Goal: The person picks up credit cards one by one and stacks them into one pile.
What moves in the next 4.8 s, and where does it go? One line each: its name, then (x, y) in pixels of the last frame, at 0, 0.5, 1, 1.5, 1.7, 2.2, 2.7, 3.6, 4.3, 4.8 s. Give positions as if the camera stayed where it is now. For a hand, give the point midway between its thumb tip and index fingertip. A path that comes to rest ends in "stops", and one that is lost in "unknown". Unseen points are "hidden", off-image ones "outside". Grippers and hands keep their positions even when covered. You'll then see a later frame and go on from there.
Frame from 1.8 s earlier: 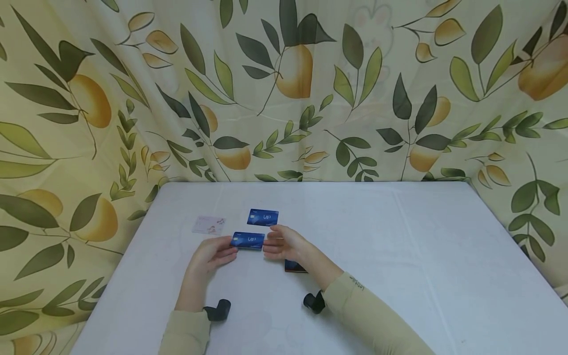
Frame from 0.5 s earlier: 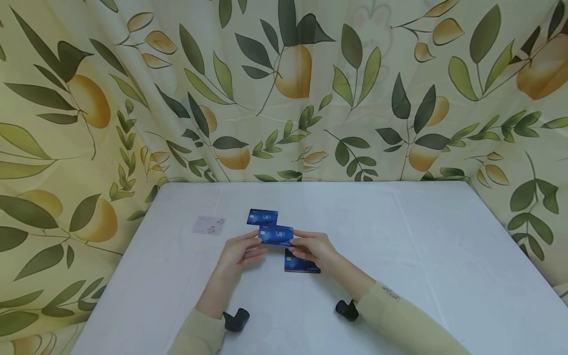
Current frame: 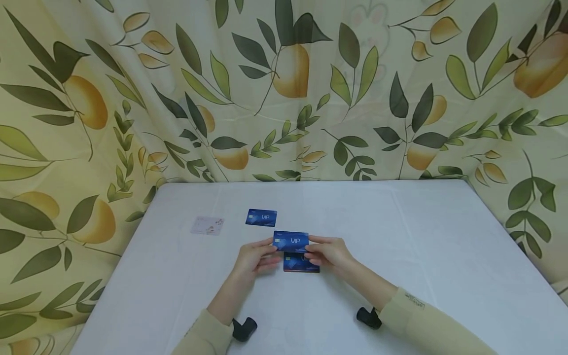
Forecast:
blue VIP card: (290, 242) (299, 252) (300, 257) stops
left hand: (285, 243) (293, 252) (294, 259) (296, 262) (296, 262) (296, 261) (297, 261) (295, 261) (270, 233) (253, 214)
right hand: (317, 242) (325, 253) (326, 257) (327, 257) (327, 258) (327, 258) (327, 258) (327, 259) (317, 228) (302, 214)

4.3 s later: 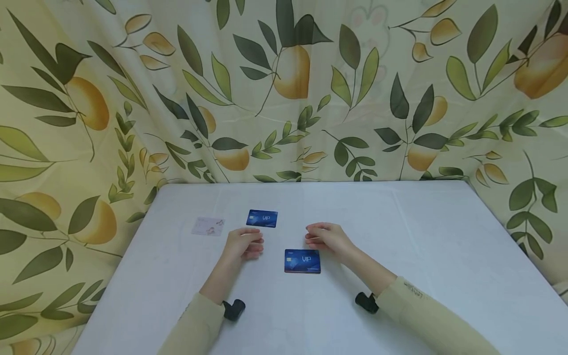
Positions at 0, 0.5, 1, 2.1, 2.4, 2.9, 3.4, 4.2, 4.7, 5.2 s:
blue VIP card: (262, 218) (262, 218) (262, 218) (263, 217) (264, 218) (263, 220) (265, 220) (278, 220) (290, 230) (299, 245)
left hand: (271, 233) (253, 215) (251, 214) (252, 213) (253, 213) (257, 216) (261, 220) (274, 222) (285, 232) (294, 248)
right hand: (318, 229) (303, 215) (296, 212) (295, 210) (297, 210) (295, 215) (292, 217) (303, 222) (317, 233) (325, 246)

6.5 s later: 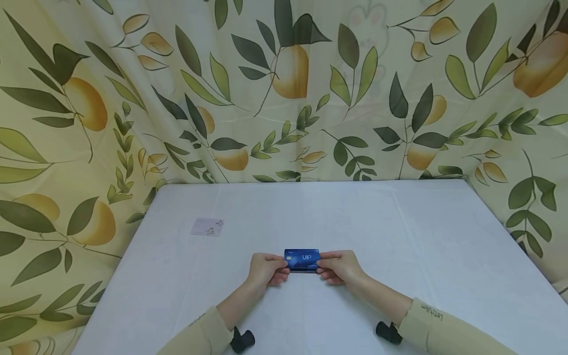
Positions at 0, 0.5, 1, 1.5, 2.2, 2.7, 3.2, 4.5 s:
left hand: (298, 262) (296, 261) (296, 264) (295, 263) (280, 244) (235, 226) (206, 222) (198, 219)
right hand: (327, 260) (327, 261) (327, 263) (328, 263) (320, 240) (290, 226) (265, 220) (243, 221)

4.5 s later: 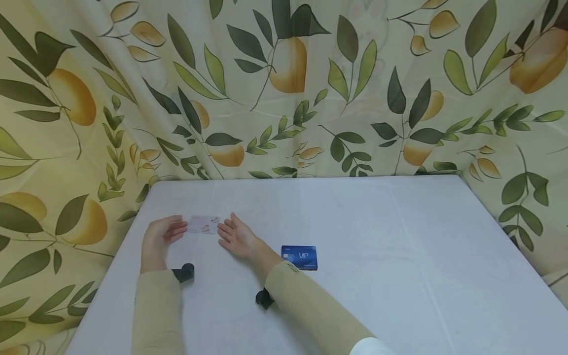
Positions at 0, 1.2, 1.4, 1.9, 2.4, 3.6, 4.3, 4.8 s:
pale pink floral card: (203, 225) (205, 225) (204, 224) (203, 224) (206, 224) (213, 226) (221, 221) (237, 216)
left hand: (193, 217) (200, 212) (195, 213) (196, 214) (198, 214) (206, 221) (218, 223) (230, 222)
right hand: (239, 218) (239, 215) (239, 214) (239, 215) (241, 213) (243, 218) (246, 218) (261, 216)

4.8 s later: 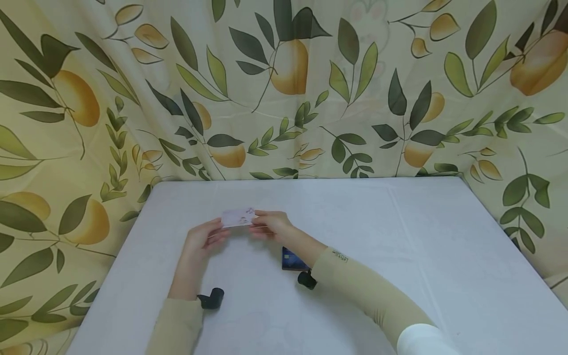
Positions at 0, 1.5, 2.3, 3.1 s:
pale pink floral card: (238, 217) (291, 243) (299, 255) (300, 257)
left hand: (232, 222) (287, 247) (295, 258) (296, 260)
right hand: (263, 216) (318, 245) (326, 256) (326, 258)

